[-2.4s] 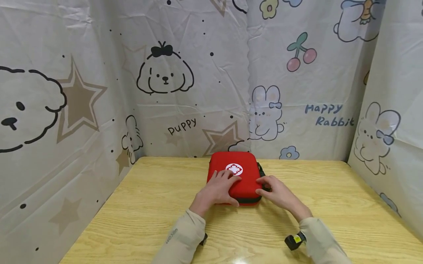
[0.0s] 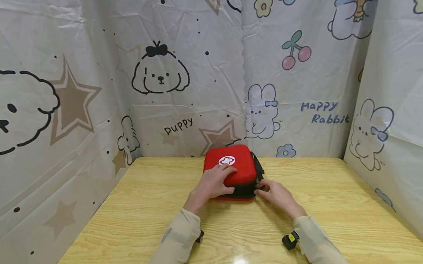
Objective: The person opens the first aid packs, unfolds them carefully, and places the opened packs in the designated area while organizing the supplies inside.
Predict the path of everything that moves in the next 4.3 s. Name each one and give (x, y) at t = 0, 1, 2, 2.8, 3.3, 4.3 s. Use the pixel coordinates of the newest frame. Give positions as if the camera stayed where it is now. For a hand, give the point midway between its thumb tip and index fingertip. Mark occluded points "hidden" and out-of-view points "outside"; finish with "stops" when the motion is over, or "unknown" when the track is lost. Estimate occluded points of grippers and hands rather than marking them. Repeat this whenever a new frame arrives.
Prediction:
left hand: (234, 177) (210, 149) (180, 172) (190, 170) (219, 169) (234, 182)
right hand: (254, 189) (253, 189) (272, 184) stops

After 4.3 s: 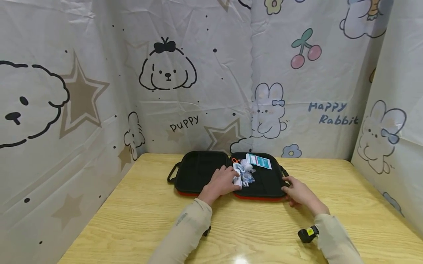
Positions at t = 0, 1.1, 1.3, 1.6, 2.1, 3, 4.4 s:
white adhesive bandage strip: (237, 179) (230, 170) (220, 166) (207, 166) (189, 172) (196, 187) (205, 185)
left hand: (238, 181) (228, 164) (217, 158) (202, 158) (184, 165) (190, 181) (195, 177)

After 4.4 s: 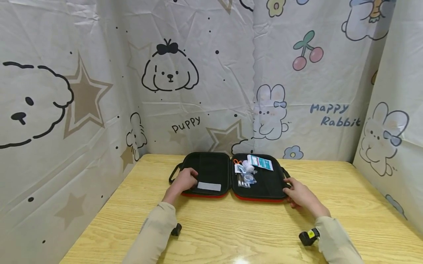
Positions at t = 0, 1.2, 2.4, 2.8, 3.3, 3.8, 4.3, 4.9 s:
tape roll in clear wrapper: (249, 178) (249, 178) (245, 176) (236, 170) (205, 168) (188, 171) (196, 174) (205, 174)
left hand: (197, 177) (237, 171) (243, 175) (232, 169) (203, 166) (189, 169) (196, 172) (197, 166)

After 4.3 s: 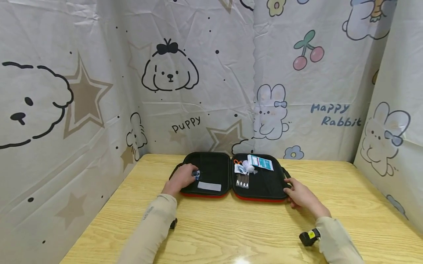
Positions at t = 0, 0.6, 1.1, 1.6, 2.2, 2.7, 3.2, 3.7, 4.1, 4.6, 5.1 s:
tape roll in clear wrapper: (196, 175) (205, 174) (209, 177) (216, 178) stops
white and blue wipe packet: (239, 169) (239, 169) (239, 169) (239, 169) (239, 169) (239, 169) (242, 169) (242, 168) (242, 168) (238, 163) (218, 162)
left hand: (196, 172) (197, 166) (203, 165) (205, 164) (217, 162) (230, 161) (238, 164) (239, 162) (240, 165) (233, 162) (213, 161)

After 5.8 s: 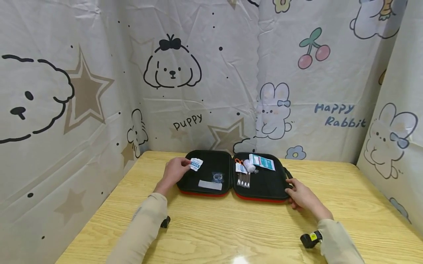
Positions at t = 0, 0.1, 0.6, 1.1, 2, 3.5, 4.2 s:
white and blue wipe packet: (196, 164) (193, 166) (193, 173) (201, 175) (205, 176) hidden (208, 177)
left hand: (191, 163) (189, 165) (188, 171) (197, 173) (198, 169) (233, 161) (239, 165)

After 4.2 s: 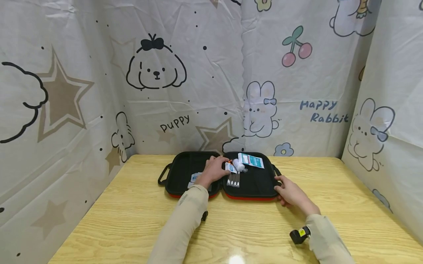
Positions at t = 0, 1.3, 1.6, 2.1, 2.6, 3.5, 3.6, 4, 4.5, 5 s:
white and blue wipe packet: (231, 168) (206, 161) (192, 161) (180, 169) (185, 170) (195, 171) stops
left hand: (229, 164) (203, 160) (189, 159) (177, 166) (183, 170) (190, 165) (191, 164) (190, 160) (214, 166) (224, 172)

